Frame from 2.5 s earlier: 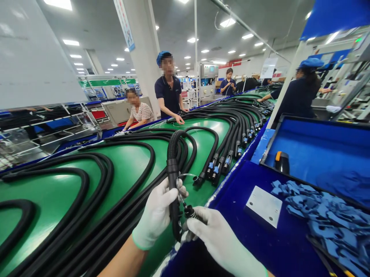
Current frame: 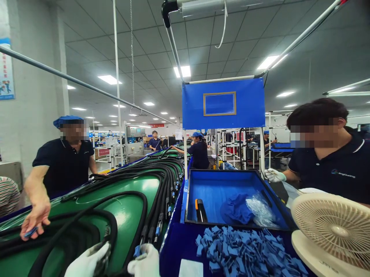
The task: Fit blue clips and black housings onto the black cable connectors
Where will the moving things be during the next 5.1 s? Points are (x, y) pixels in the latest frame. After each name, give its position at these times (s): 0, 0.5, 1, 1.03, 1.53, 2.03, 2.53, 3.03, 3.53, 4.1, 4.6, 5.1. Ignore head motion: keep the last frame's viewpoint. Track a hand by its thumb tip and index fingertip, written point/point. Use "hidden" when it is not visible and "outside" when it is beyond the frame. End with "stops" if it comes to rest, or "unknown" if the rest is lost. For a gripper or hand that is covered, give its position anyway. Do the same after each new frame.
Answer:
black hose with connector handle: (113, 245) (96, 268) (109, 257) (110, 257) outside outside outside outside outside hidden hidden hidden
blue plastic clip: hidden hidden hidden hidden hidden hidden hidden hidden hidden hidden outside (149, 270)
right hand: (130, 259)/(139, 248) (118, 254)/(128, 240) (120, 253)/(129, 230) (121, 254)/(129, 230) (131, 276)/(130, 237) outside/(128, 242) outside/(133, 250) outside/(140, 255) outside outside unknown

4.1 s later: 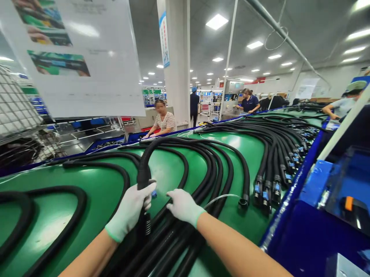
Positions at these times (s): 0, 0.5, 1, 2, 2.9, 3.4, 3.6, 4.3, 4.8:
black hose with connector handle: (143, 175) hidden hidden (333, 200) (323, 198) (342, 208) (345, 209) (283, 175) (259, 169)
blue plastic clip: (154, 193) (224, 214) outside outside outside outside outside (284, 205) (266, 184)

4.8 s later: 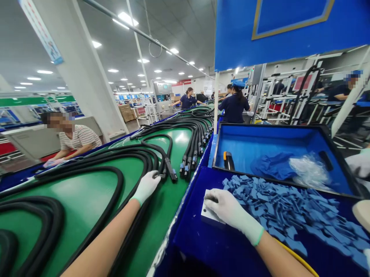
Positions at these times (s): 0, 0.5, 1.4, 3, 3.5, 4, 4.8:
black hose with connector handle: hidden (108, 259) outside hidden (163, 247) (168, 239) (175, 234)
yellow and black handled pliers: (292, 254) (292, 254) (292, 254) (267, 237) (245, 272) (227, 259) (235, 255)
left hand: (161, 175)/(159, 171) (128, 235)/(127, 219) (70, 263)/(71, 262) unknown
right hand: (210, 203)/(208, 208) (179, 229)/(178, 233) outside (285, 269)/(286, 265) outside/(235, 268) outside/(224, 271) (240, 270)/(236, 262)

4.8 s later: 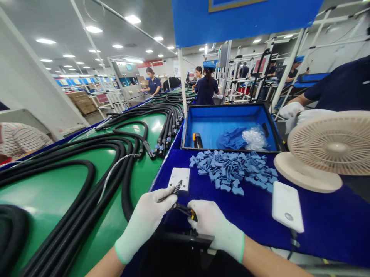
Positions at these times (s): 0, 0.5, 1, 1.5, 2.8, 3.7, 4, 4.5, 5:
black hose with connector handle: (128, 212) (126, 200) (132, 221) (129, 231) (143, 148) (158, 151) (134, 159) (82, 265) (82, 265)
yellow and black handled pliers: (188, 212) (203, 195) (213, 201) stops
blue plastic clip: hidden hidden hidden hidden (235, 189) (166, 172) (152, 179) outside outside
left hand: (174, 196)/(177, 189) (169, 188)/(168, 182) (189, 219)/(195, 220) (193, 230)/(206, 225) (163, 153)/(161, 151) (171, 160)/(171, 155) (153, 164)/(153, 166) outside outside/(41, 272)
right hand: (190, 220)/(188, 217) (205, 223)/(200, 199) (199, 228)/(199, 213) (204, 249)/(195, 209) (237, 190)/(239, 191) (167, 178)/(174, 180) (166, 182)/(171, 182) (169, 184)/(170, 185) (136, 230)/(137, 214)

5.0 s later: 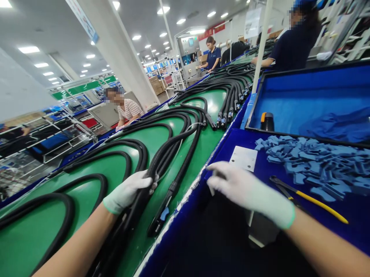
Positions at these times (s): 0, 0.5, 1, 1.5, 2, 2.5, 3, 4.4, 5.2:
black hose with connector handle: (145, 189) (204, 166) (203, 163) (202, 160) (201, 157) (199, 156) (204, 157) (207, 168) (208, 146)
yellow and black handled pliers: (296, 196) (296, 196) (285, 180) (288, 182) (252, 178) (253, 182) (259, 186) outside outside
left hand: (154, 178)/(159, 177) (197, 169)/(197, 159) unknown
right hand: (212, 179)/(209, 169) (227, 217)/(214, 192) (281, 198)/(283, 194) (294, 199)/(280, 189) (264, 204)/(244, 191) (254, 199)/(253, 198) (253, 200)/(258, 195) (265, 202)/(260, 167) (291, 191)/(288, 189)

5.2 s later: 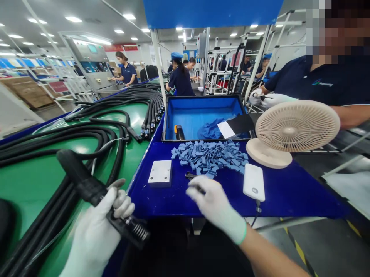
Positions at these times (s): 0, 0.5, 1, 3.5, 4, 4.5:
black hose with connector handle: (92, 190) (126, 141) (137, 144) hidden hidden hidden
black hose with connector handle: hidden hidden hidden hidden (78, 228) (62, 253)
blue plastic clip: hidden (213, 171) (185, 166) hidden hidden hidden
left hand: (122, 188)/(125, 183) (146, 144)/(144, 141) (152, 148)/(150, 145) unknown
right hand: (188, 193)/(188, 192) (215, 175)/(212, 170) (181, 170)/(183, 168) outside/(91, 258) (130, 248)/(116, 240) (185, 203)/(190, 198)

